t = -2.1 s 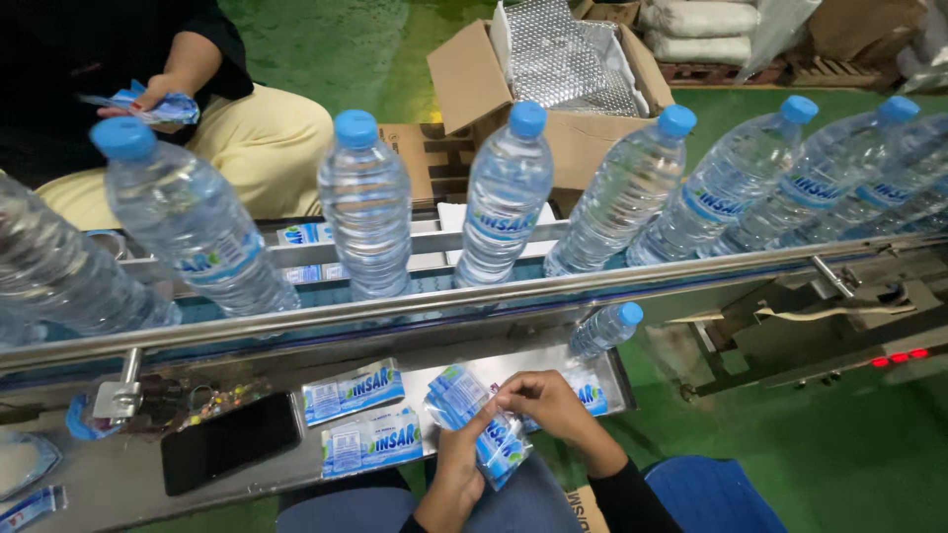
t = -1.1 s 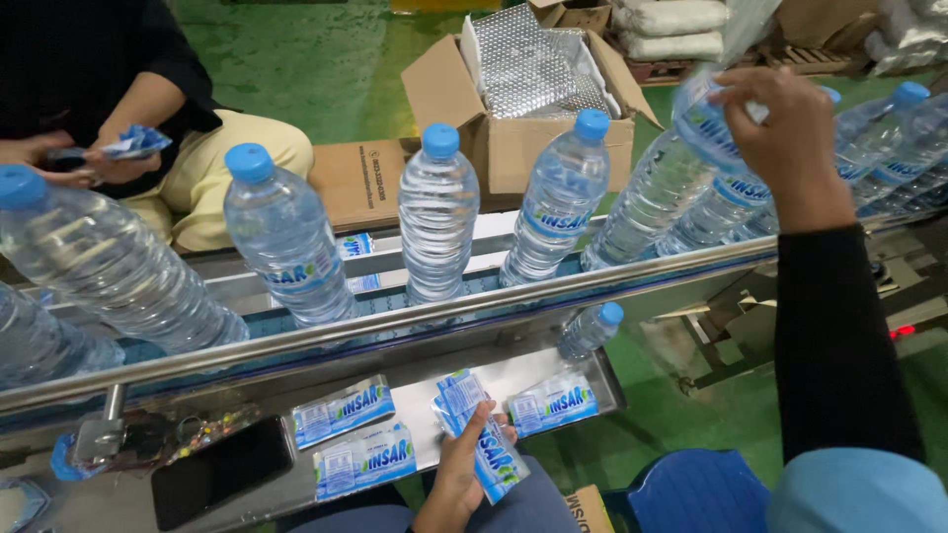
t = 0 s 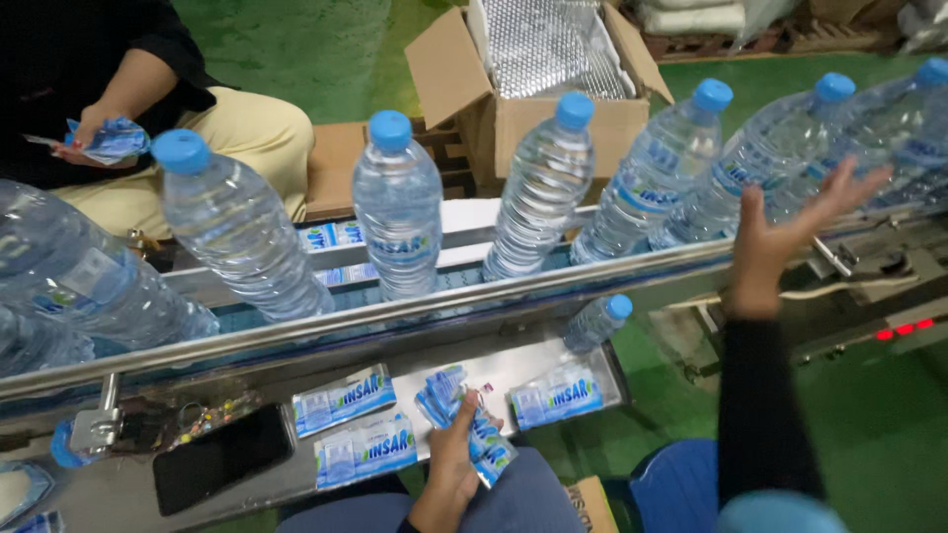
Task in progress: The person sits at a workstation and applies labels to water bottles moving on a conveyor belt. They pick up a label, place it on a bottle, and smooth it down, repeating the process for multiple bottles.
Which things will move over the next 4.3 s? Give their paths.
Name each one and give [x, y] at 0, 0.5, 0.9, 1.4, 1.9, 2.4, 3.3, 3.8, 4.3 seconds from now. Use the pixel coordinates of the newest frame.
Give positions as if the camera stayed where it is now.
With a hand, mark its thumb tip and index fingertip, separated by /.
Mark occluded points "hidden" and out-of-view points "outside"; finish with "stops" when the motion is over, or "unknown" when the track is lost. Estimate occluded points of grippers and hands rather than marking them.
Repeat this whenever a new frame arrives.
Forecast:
blue INSAR sleeve label: hidden [504, 349] [682, 84] [669, 160] [701, 170] [794, 190] stops
blue INSAR sleeve label: hidden hidden hidden hidden hidden hidden [599, 118] [610, 182] [652, 181]
right hand: [731, 192]/[859, 179] [558, 338]/[551, 342] [682, 102]/[687, 94] [679, 153]/[719, 80] [679, 172]/[775, 117] [582, 336]/[604, 295] [606, 101]/[622, 58] [620, 155]/[700, 80] [670, 163]/[731, 105]

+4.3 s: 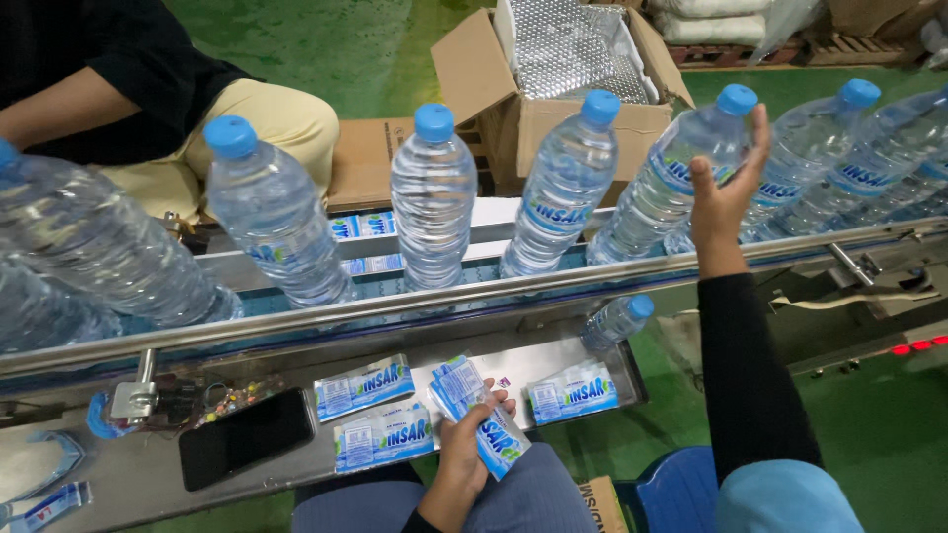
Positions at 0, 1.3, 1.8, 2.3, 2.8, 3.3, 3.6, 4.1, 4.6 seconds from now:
blue INSAR sleeve label: [690, 176] [798, 194] [798, 194] [798, 194] [798, 194] [798, 194] hidden hidden hidden
blue INSAR sleeve label: hidden [636, 144] [610, 151] [643, 187] [656, 205] stops
blue INSAR sleeve label: hidden hidden hidden hidden hidden [497, 361] [464, 380] [612, 179] [587, 149]
left hand: [494, 400]/[491, 384] [476, 386]/[492, 387] [472, 386]/[488, 385] [474, 387]/[485, 388] [488, 394]/[487, 384] [471, 395]/[472, 387] [474, 402]/[464, 391] [470, 389]/[481, 386] [467, 388]/[480, 386]
right hand: [699, 165]/[761, 111] [659, 178]/[671, 181] [604, 139]/[639, 60] [628, 183]/[742, 107] [601, 310]/[661, 263] [510, 366]/[514, 367] [499, 380]/[496, 361] [640, 197]/[634, 197] [594, 136]/[640, 64]

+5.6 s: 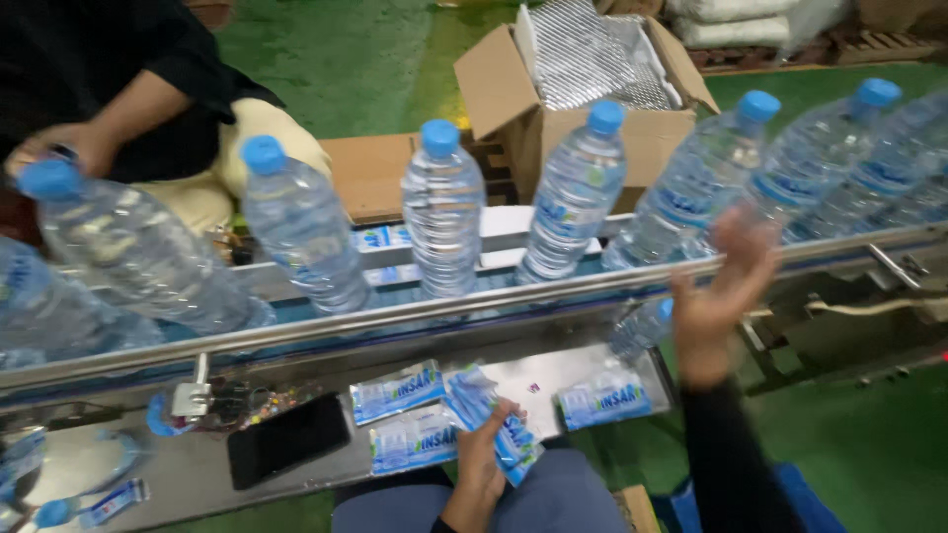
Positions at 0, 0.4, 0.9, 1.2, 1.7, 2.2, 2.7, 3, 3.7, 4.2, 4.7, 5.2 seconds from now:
stack of blue labels: [493, 423] [496, 433] [487, 426] [488, 429] [492, 431] [491, 430] [483, 435] [487, 428] [487, 426] [487, 428] [481, 427] [469, 438]
blue INSAR sleeve label: hidden [491, 398] [558, 130] [559, 172] [620, 194] [729, 214] stops
blue INSAR sleeve label: hidden hidden hidden hidden hidden hidden [506, 402] [544, 216] [521, 173] [567, 198] [603, 230] [603, 230]
left hand: [506, 402]/[506, 403] [488, 402]/[492, 395] [478, 392]/[498, 390] [478, 396]/[497, 393] [499, 407]/[502, 395] [501, 409]/[501, 401] [487, 418]/[474, 410] [483, 403]/[498, 396] [482, 402]/[497, 396] [486, 406]/[496, 399] [486, 409]/[485, 397] [467, 410]/[462, 398]
right hand: [660, 275]/[734, 241] [519, 382]/[523, 383] [539, 127]/[544, 98] [543, 170]/[579, 78] [606, 181]/[663, 104] [603, 289]/[675, 238] [522, 377]/[523, 377] [566, 251]/[569, 254] [509, 164]/[537, 86] [556, 206]/[647, 118] [544, 352]/[582, 309] [499, 373]/[496, 374]

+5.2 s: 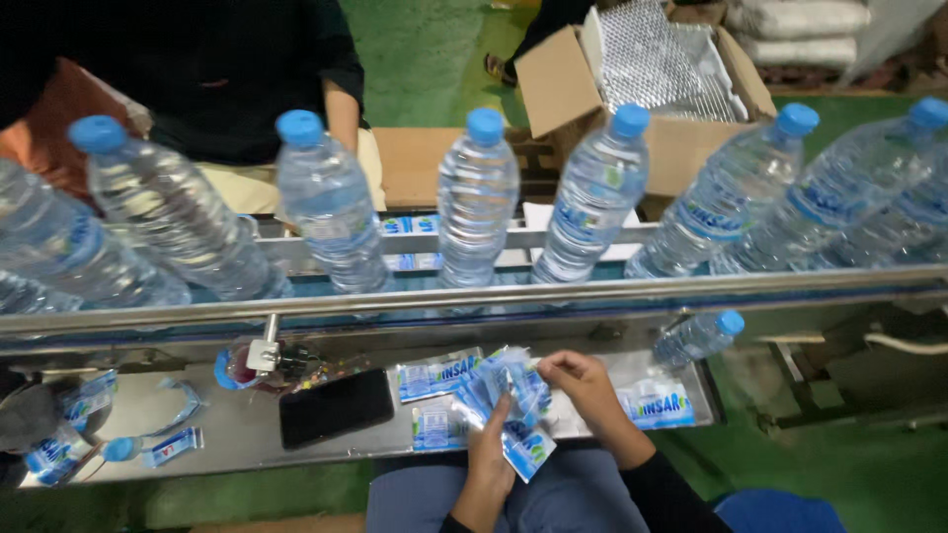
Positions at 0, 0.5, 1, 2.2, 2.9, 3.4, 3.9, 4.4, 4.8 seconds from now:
blue INSAR sleeve label: [518, 382] [557, 110] [592, 165] [827, 199] stops
blue INSAR sleeve label: hidden hidden hidden hidden [492, 120] [513, 209] [572, 218] [636, 214] [636, 214]
left hand: [507, 395]/[501, 383] [497, 395]/[516, 383] [502, 395]/[521, 385] [520, 402]/[519, 401] [485, 402]/[512, 393] [490, 401]/[514, 393] [524, 410]/[520, 394] [525, 409]/[511, 401] [519, 405]/[513, 400]
right hand: [543, 361]/[539, 362] [584, 136]/[585, 122] [577, 164]/[609, 79] [525, 414]/[530, 398] [484, 141]/[486, 112] [507, 204]/[542, 99] [547, 228]/[612, 128] [542, 392]/[545, 364] [533, 398]/[533, 397]

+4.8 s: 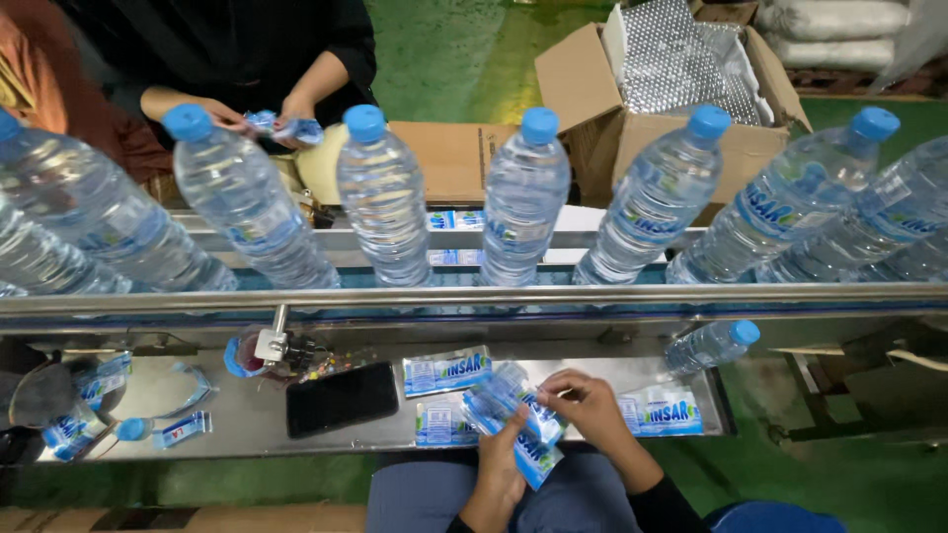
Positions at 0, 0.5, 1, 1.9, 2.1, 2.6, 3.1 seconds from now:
stack of blue labels: [515, 429] [525, 441] [523, 435] [522, 441] [525, 442] [495, 387] [497, 385]
blue INSAR sleeve label: [526, 404] [493, 412] [447, 125] [585, 192] [596, 211] [652, 226] [652, 226]
left hand: [523, 406]/[518, 400] [522, 403]/[521, 403] [519, 401]/[529, 407] [521, 410]/[533, 416] [521, 411]/[532, 416] [511, 378]/[510, 359] [505, 378]/[494, 374]
right hand: [537, 399]/[537, 399] [535, 378]/[539, 383] [506, 132]/[513, 141] [560, 191]/[645, 90] [572, 213]/[658, 118] [624, 288]/[679, 250] [522, 366]/[518, 364]

